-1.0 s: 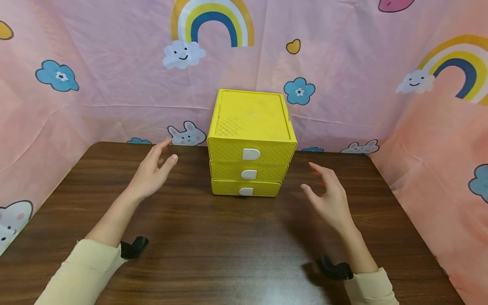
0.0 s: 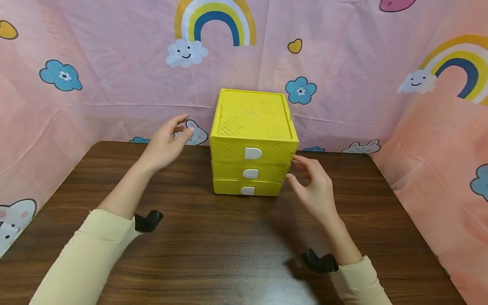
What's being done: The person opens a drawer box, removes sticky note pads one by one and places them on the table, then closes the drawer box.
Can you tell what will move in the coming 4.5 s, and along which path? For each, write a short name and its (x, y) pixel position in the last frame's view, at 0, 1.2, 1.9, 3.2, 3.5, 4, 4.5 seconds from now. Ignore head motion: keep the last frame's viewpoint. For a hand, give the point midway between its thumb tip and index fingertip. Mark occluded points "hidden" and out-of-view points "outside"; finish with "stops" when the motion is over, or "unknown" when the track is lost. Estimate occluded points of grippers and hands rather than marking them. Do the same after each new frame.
left hand: (184, 121) (208, 110) (213, 111) stops
right hand: (282, 166) (260, 157) (249, 155) (249, 150) (249, 151) (248, 155) (249, 160)

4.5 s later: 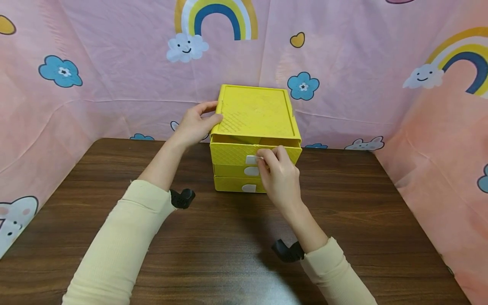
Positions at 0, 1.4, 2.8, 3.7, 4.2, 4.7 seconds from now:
yellow plastic drawer with white handle: (254, 152) (255, 160) (255, 171) (255, 177) (255, 183) (255, 185)
right hand: (250, 157) (249, 174) (252, 191) (252, 205) (251, 217) (251, 224)

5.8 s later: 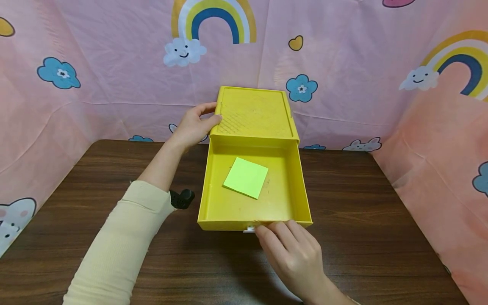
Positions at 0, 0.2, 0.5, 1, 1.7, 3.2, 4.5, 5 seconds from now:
right hand: (252, 227) (252, 227) (252, 230) (252, 237) (254, 229) (251, 200) (231, 171) (236, 174)

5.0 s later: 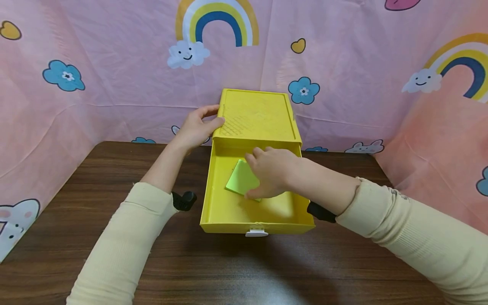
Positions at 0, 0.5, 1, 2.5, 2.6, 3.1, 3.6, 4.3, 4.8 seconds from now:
green sticky note pad: (246, 180) (246, 180) (246, 180) (243, 178) (242, 177) (239, 175) (241, 174) (247, 171) (255, 166)
right hand: (239, 176) (239, 178) (242, 180) (244, 179) (243, 179) (240, 177) (241, 175) (247, 171) (253, 166)

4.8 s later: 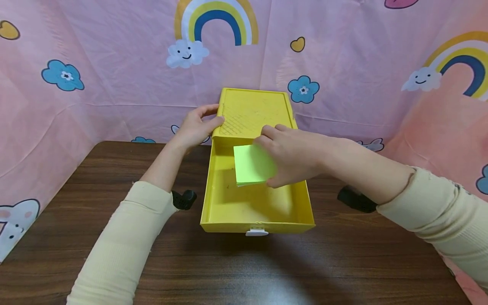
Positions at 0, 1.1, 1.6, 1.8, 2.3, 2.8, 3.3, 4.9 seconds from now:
green sticky note pad: (255, 164) (295, 147) (310, 147) (315, 147) (324, 148) (319, 158) (315, 169) (311, 196)
right hand: (253, 164) (291, 148) (305, 148) (309, 148) (317, 150) (314, 160) (310, 170) (295, 197)

